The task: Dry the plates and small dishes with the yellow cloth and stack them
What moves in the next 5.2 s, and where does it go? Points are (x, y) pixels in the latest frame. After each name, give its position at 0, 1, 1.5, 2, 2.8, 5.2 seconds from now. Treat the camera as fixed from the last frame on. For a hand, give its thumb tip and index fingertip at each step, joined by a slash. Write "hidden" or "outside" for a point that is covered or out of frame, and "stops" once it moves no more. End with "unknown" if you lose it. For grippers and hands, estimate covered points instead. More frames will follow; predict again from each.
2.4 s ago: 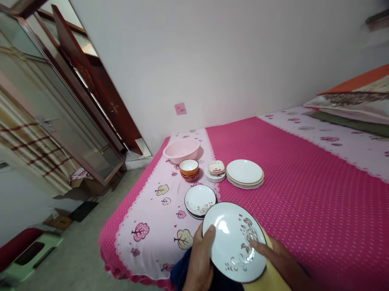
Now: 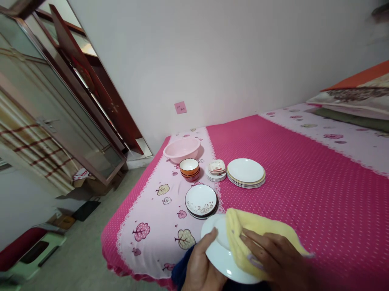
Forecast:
white floral plate with dark rim: (232, 249) (229, 246) (234, 249) (238, 251) (226, 243) (228, 251)
yellow cloth: (258, 238) (248, 244) (242, 247) (248, 216) (238, 241) (263, 237)
left hand: (212, 226)/(233, 223) (224, 271)/(229, 245) unknown

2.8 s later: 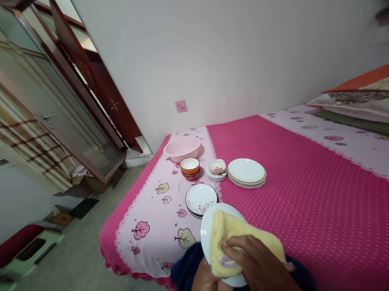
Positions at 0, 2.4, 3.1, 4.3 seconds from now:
white floral plate with dark rim: (227, 243) (229, 251) (235, 258) (234, 251)
yellow cloth: (240, 241) (265, 237) (240, 226) (266, 233)
left hand: (225, 252)/(228, 234) (200, 234)/(222, 228) (212, 241)/(229, 231) (204, 234)/(227, 231)
right hand: (241, 264)/(223, 251) (265, 234)/(264, 225) (236, 236)/(224, 225) (273, 225)/(266, 214)

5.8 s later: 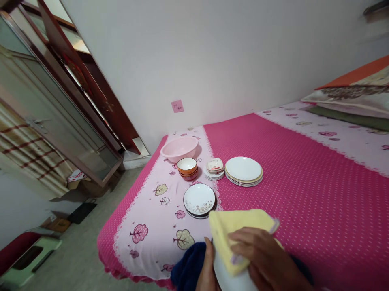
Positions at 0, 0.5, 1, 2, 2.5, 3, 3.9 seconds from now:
white floral plate with dark rim: (234, 265) (230, 260) (218, 243) (226, 239) (241, 264) (234, 247) (242, 255)
yellow cloth: (240, 230) (246, 230) (238, 263) (259, 269) (271, 253) (274, 269) (280, 257)
left hand: (206, 234)/(230, 229) (204, 234)/(228, 231) (193, 233)/(213, 226) (207, 235)/(212, 224) (221, 248)/(232, 239) (211, 234)/(228, 230) (207, 231)/(241, 236)
right hand: (249, 257)/(233, 250) (249, 249)/(229, 238) (252, 259)/(247, 255) (244, 233)/(237, 225) (247, 237)/(233, 225) (250, 232)/(238, 223) (253, 231)/(243, 222)

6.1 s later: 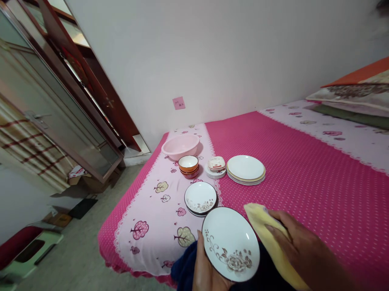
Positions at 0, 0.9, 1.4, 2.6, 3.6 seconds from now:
white floral plate with dark rim: (230, 244) (233, 249) (235, 250) (226, 244) (222, 249)
yellow cloth: (270, 241) (265, 226) (262, 218) (270, 257) (289, 265)
left hand: (200, 230)/(228, 226) (206, 231)/(236, 231) (204, 231)/(235, 231) (199, 231)/(224, 227) (189, 237)/(217, 229)

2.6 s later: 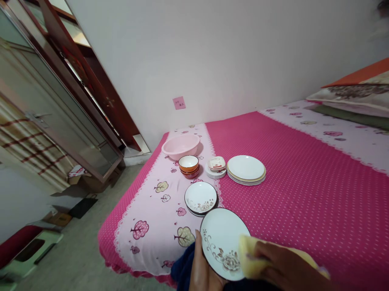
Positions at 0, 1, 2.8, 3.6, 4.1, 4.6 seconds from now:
white floral plate with dark rim: (226, 244) (222, 248) (240, 281) (223, 275) (219, 192) (223, 179)
yellow cloth: (270, 257) (289, 265) outside hidden hidden hidden
left hand: (199, 231)/(224, 227) (189, 236)/(217, 229) (198, 263)/(225, 247) (184, 259)/(209, 242) (190, 187)/(208, 178) (200, 174)/(214, 167)
right hand: (264, 258)/(254, 245) (290, 248)/(282, 240) (287, 278)/(272, 269) unknown

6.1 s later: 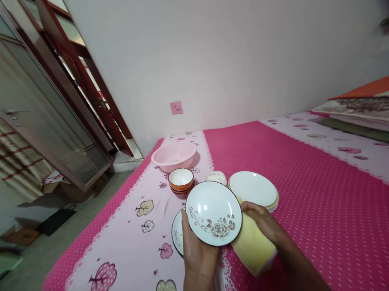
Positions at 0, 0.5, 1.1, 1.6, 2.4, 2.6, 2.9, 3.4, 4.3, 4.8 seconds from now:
white floral plate with dark rim: (214, 213) (212, 214) (212, 209) (211, 209) (225, 205) (223, 206) (223, 202) (253, 189) hidden hidden
yellow cloth: (253, 244) (248, 255) (240, 252) (235, 251) (260, 255) (260, 256) (260, 258) (272, 246) hidden hidden
left hand: (186, 207)/(201, 198) (186, 207)/(202, 200) (211, 214)/(202, 209) (213, 216)/(206, 215) (216, 217)/(219, 218) (214, 217)/(217, 217) (217, 215)/(219, 216) (215, 213)/(219, 213) stops
right hand: (241, 208)/(238, 211) (229, 215)/(222, 221) (228, 208)/(220, 205) (226, 210)/(219, 204) (242, 208)/(234, 216) unknown

